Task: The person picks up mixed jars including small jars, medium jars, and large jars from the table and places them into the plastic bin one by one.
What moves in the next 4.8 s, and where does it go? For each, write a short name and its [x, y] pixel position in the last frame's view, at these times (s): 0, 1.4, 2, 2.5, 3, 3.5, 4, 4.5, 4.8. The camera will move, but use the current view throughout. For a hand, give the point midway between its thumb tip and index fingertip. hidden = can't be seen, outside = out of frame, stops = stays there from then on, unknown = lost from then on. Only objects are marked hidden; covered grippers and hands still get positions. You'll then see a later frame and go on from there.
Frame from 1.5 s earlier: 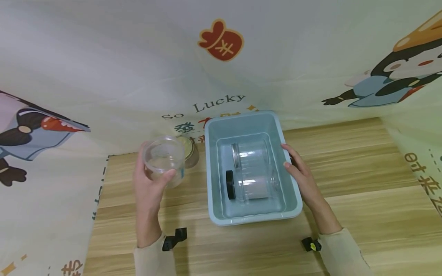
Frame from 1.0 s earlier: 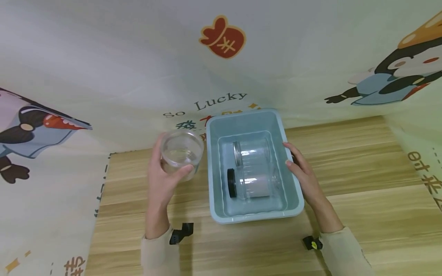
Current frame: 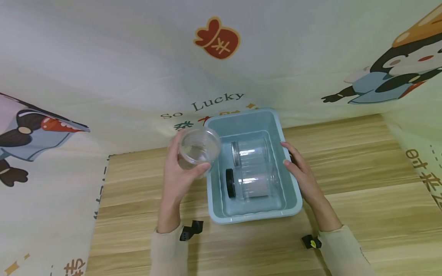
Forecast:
clear plastic jar with white label: [199, 150] [220, 145] [228, 145] [235, 147] [238, 148] [240, 147] [241, 149] stops
left hand: [197, 145] [216, 142] [225, 142] [234, 146] [237, 144] [240, 144] [240, 145] stops

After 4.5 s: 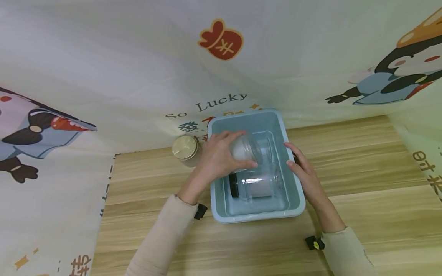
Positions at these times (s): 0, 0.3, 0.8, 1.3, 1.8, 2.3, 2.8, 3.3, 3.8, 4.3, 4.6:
clear plastic jar with white label: [245, 151] [247, 151] [250, 153] [252, 155] [253, 158] [254, 163] stops
left hand: [244, 147] [244, 148] [246, 151] [248, 153] [250, 155] [249, 155] [247, 154] [243, 151] [239, 153] [235, 152] [231, 149]

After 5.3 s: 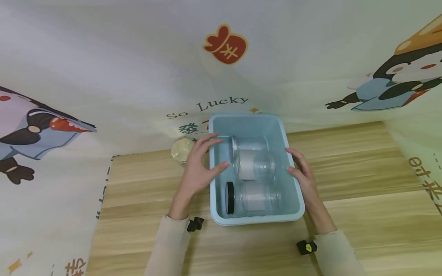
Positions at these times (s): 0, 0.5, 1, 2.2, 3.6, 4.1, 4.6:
left hand: [220, 150] [215, 151] [202, 149] [181, 146] [178, 148] stops

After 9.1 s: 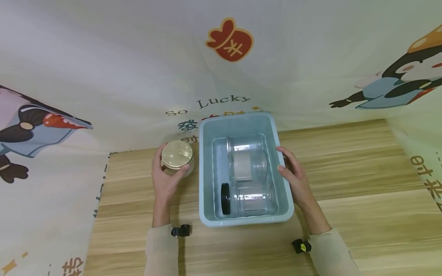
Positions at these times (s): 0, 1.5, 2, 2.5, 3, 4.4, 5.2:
jar with gold lid: [178, 157] [179, 155] [181, 154] [183, 152] [188, 150] [200, 145] [203, 144]
left hand: [176, 153] [178, 152] [180, 150] [183, 149] [188, 148] [200, 142] [203, 142]

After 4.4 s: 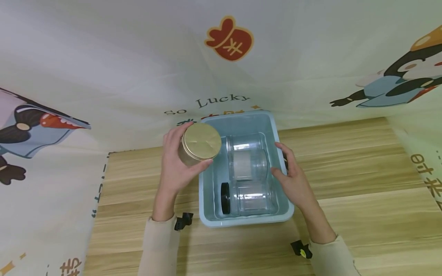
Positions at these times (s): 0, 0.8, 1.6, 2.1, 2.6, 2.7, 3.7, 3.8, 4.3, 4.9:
jar with gold lid: [200, 145] [203, 144] [206, 143] [213, 142] [218, 139] [218, 139] [225, 134] [227, 134] [231, 134] [236, 132]
left hand: [199, 141] [203, 142] [207, 140] [212, 141] [218, 137] [219, 137] [225, 132] [227, 133] [230, 134] [238, 131]

